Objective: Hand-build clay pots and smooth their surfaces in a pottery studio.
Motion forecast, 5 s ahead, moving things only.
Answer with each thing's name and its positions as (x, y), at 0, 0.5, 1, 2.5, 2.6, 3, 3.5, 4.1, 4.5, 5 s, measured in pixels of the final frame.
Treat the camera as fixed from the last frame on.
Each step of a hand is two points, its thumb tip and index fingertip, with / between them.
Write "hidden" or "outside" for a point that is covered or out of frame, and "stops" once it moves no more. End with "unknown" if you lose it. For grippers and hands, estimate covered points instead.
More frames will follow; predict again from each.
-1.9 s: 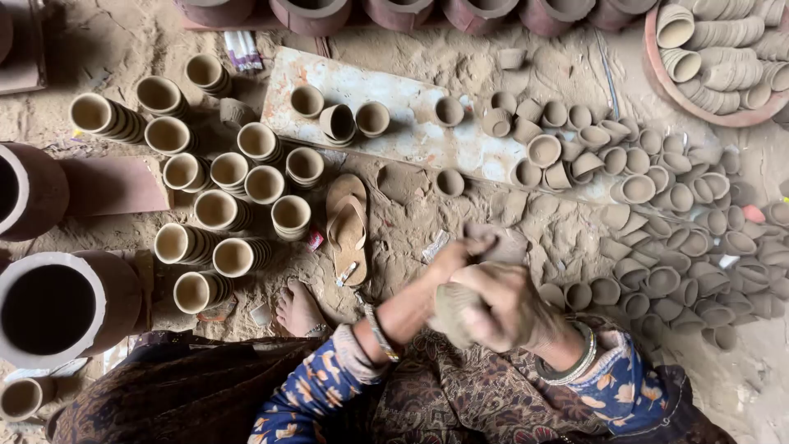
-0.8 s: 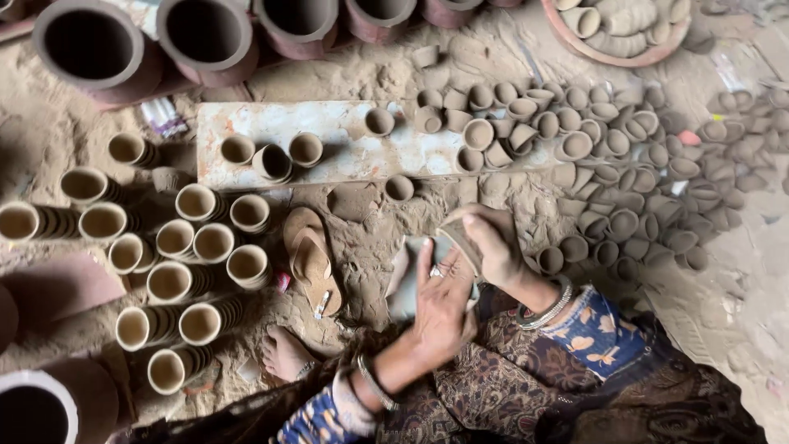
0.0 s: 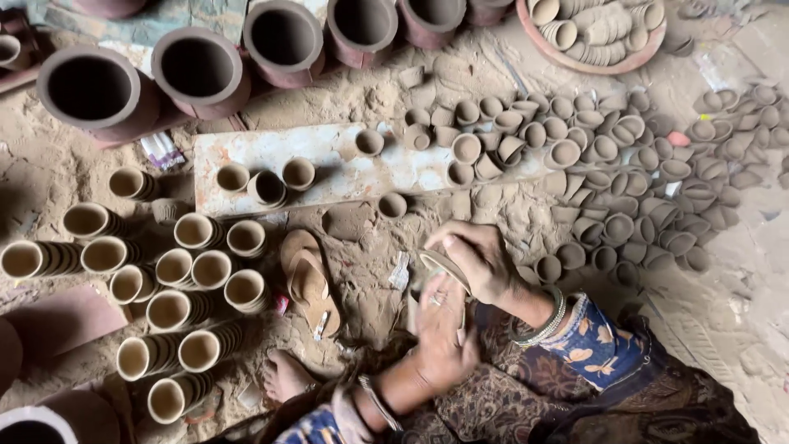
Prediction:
small ribbed clay bowl: (446, 268) (466, 247) (447, 255) (441, 265) (442, 256) (433, 245) (439, 260) (498, 161) (417, 217) (478, 245)
grey-green sandpaper piece: (425, 308) (434, 280) (436, 288) (385, 269) (414, 287) (410, 275) (381, 250) (313, 225) (347, 237) (341, 237)
left hand: (435, 277)/(462, 268) (456, 296)/(461, 287) (459, 283)/(455, 251) (411, 282)/(447, 259) (406, 274)/(445, 255) (452, 277)/(436, 239) (444, 297)/(445, 252) (335, 232)/(334, 198) (324, 228)/(335, 199) (308, 229)/(325, 196)
right hand: (451, 234)/(435, 239) (473, 220)/(452, 219) (446, 231)/(435, 227) (444, 228)/(438, 254) (447, 226)/(446, 246) (440, 218)/(429, 227) (435, 220)/(432, 246) (480, 178)/(476, 158) (407, 231)/(400, 221) (485, 199)/(445, 224)

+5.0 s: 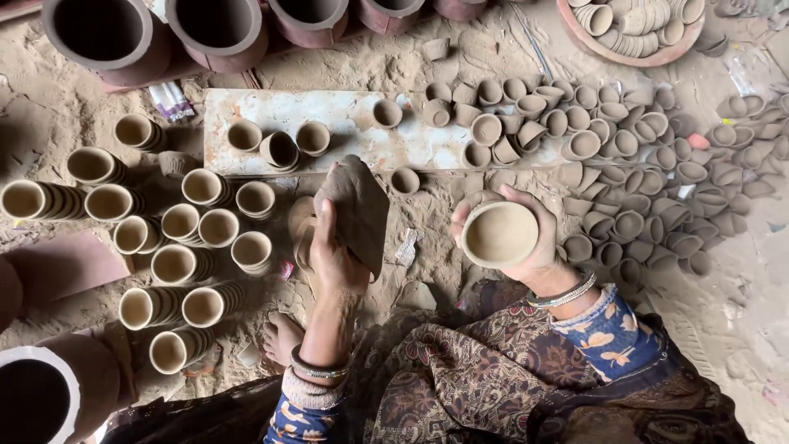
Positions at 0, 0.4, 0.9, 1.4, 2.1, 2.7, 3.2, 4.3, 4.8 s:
small ribbed clay bowl: (499, 233) (481, 211) (479, 251) (493, 239) (438, 230) (434, 238) (434, 223) (425, 257) (429, 234)
grey-green sandpaper piece: (356, 212) (389, 222) (416, 253) (433, 253) (428, 263) (405, 244) (387, 235) (382, 240) (340, 227)
left hand: (323, 201)/(343, 168) (363, 212)/(382, 187) (452, 261)/(427, 202) (467, 262)/(450, 205) (394, 223)/(419, 199) (375, 219)/(401, 192) (363, 223)/(389, 184) (391, 235)/(379, 190) (335, 229)/(333, 183)
right hand: (512, 186)/(467, 209) (512, 180)/(468, 182) (491, 217)/(468, 220) (454, 234)/(457, 242) (462, 213)/(445, 199) (454, 231)/(438, 224) (444, 248)/(433, 227) (430, 269)/(438, 275) (443, 258)/(434, 244)

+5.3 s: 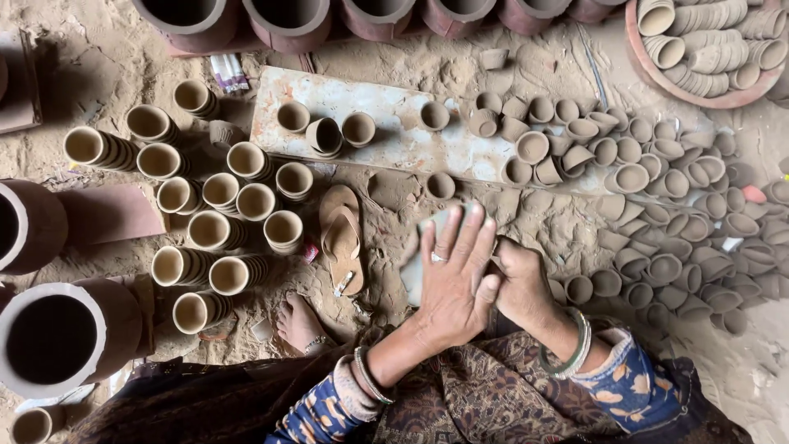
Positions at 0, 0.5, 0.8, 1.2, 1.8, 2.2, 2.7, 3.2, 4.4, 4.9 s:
small ribbed clay bowl: (496, 250) (454, 239) (441, 248) (452, 241) (462, 240) (454, 251) (472, 250) (491, 243) (478, 229) (491, 219)
grey-green sandpaper piece: (434, 253) (442, 230) (437, 217) (433, 222) (439, 226) (429, 218) (445, 237) (442, 247) (434, 227) (422, 251)
left hand: (473, 255)/(466, 201) (451, 244)/(458, 197) (421, 212)/(451, 191) (437, 225)/(452, 214) (441, 232)/(447, 198) (431, 229)/(446, 216) (456, 239)/(457, 202) (464, 241)/(463, 209) (410, 225)/(445, 190) (459, 265)/(449, 202)
right hand: (475, 262)/(473, 258) (454, 267)/(451, 269) (441, 271)/(443, 261) (452, 263)/(459, 269) (451, 262)/(452, 247) (447, 269)/(451, 269) (465, 272)/(467, 257) (479, 264)/(486, 266) (487, 251)/(477, 227) (490, 248)/(484, 231)

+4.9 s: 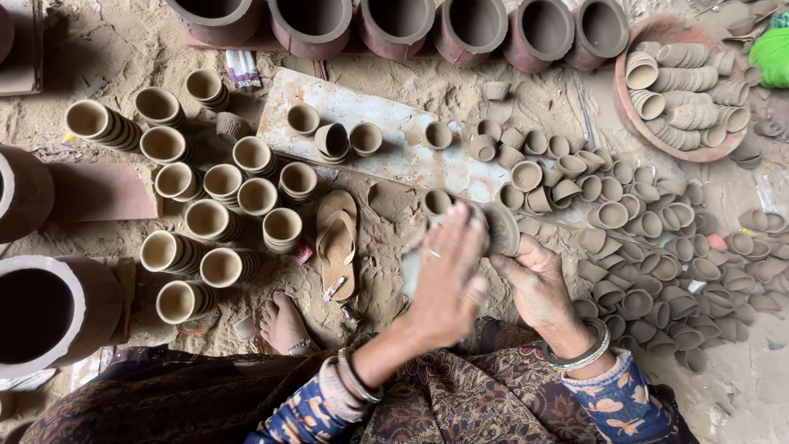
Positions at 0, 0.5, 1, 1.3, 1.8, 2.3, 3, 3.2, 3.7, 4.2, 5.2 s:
small ribbed clay bowl: (497, 231) (469, 248) (435, 263) (449, 243) (500, 225) (501, 232) (469, 239) (445, 250) (440, 264) (492, 243) (542, 250)
grey-green sandpaper piece: (434, 253) (445, 248) (419, 229) (429, 230) (416, 217) (442, 256) (446, 265) (426, 227) (408, 229) (452, 259) (413, 230)
left hand: (470, 269)/(463, 209) (460, 259)/(435, 211) (420, 228)/(413, 195) (423, 231)/(417, 200) (426, 238)/(415, 180) (495, 277)/(484, 227) (472, 268)/(443, 211) (423, 230)/(413, 196) (388, 205)/(411, 189) (431, 229)/(462, 220) (415, 243)/(414, 195)
right hand: (493, 258)/(489, 241) (467, 269)/(464, 270) (447, 279)/(446, 284) (454, 267)/(447, 270) (510, 249)/(502, 226) (489, 258)/(485, 246) (470, 262)/(466, 263) (457, 269)/(457, 279) (462, 277)/(462, 281) (520, 239)/(500, 217) (565, 222)/(512, 235)

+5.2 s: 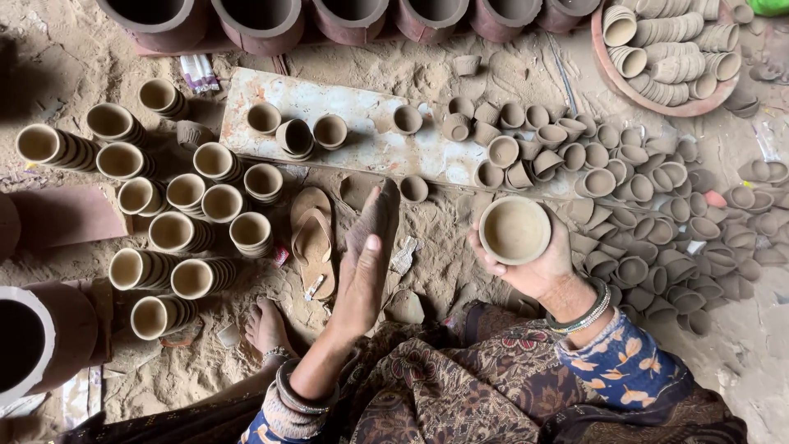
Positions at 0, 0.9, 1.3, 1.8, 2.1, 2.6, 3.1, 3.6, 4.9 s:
small ribbed clay bowl: (515, 231) (473, 241) (461, 267) (477, 253) (472, 251) (517, 246) (473, 249) (429, 231) (495, 250)
grey-green sandpaper piece: (376, 224) (441, 276) (411, 281) (410, 256) (441, 289) (351, 225) (366, 236) (370, 246) (417, 279)
left hand: (377, 238)/(376, 189) (486, 286)/(490, 246) (463, 299)/(472, 269) (443, 294)/(461, 261) (464, 300)/(480, 259) (351, 233)/(344, 191) (349, 226)/(360, 188) (338, 233)/(376, 202) (480, 320)/(475, 269)
right hand: (536, 199)/(484, 219) (498, 211)/(465, 216) (465, 225)/(442, 240) (480, 225)/(458, 244) (479, 221)/(473, 227) (540, 205)/(488, 222) (507, 217)/(467, 215) (429, 259)/(419, 234) (525, 206)/(486, 215)

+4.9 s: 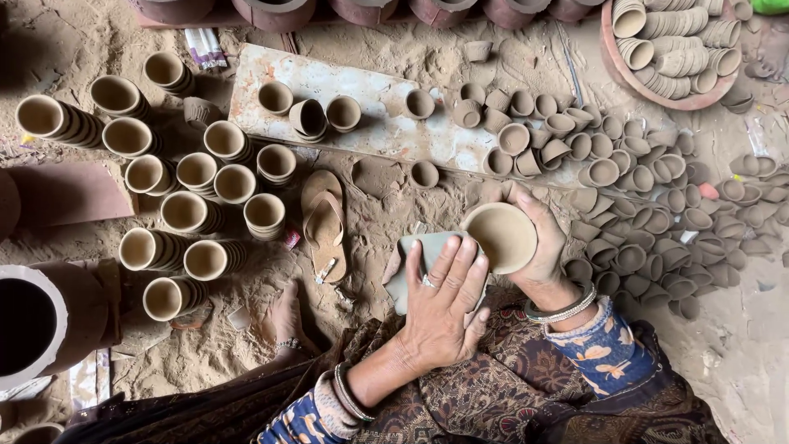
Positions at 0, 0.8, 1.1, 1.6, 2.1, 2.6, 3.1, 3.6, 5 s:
small ribbed clay bowl: (499, 238) (499, 236) (495, 239) (512, 226) (499, 238) (510, 243) (500, 251) (486, 251) (481, 269)
grey-green sandpaper piece: (422, 266) (422, 250) (425, 247) (459, 260) (430, 254) (390, 219) (386, 233) (435, 288) (409, 271)
left hand: (485, 309)/(481, 257) (468, 278)/(478, 244) (464, 271)/(471, 242) (443, 284)/(450, 235) (485, 289)/(488, 262) (417, 238)/(420, 207) (407, 270)/(395, 223) (490, 314)/(498, 257) (464, 310)/(476, 294)
right hand: (531, 193)/(491, 202) (546, 191)/(490, 201) (539, 194)/(490, 205) (571, 186)/(514, 190) (555, 188)/(493, 201) (553, 189)/(498, 210) (533, 190)/(476, 224) (504, 206)/(467, 231) (479, 229)/(470, 246)

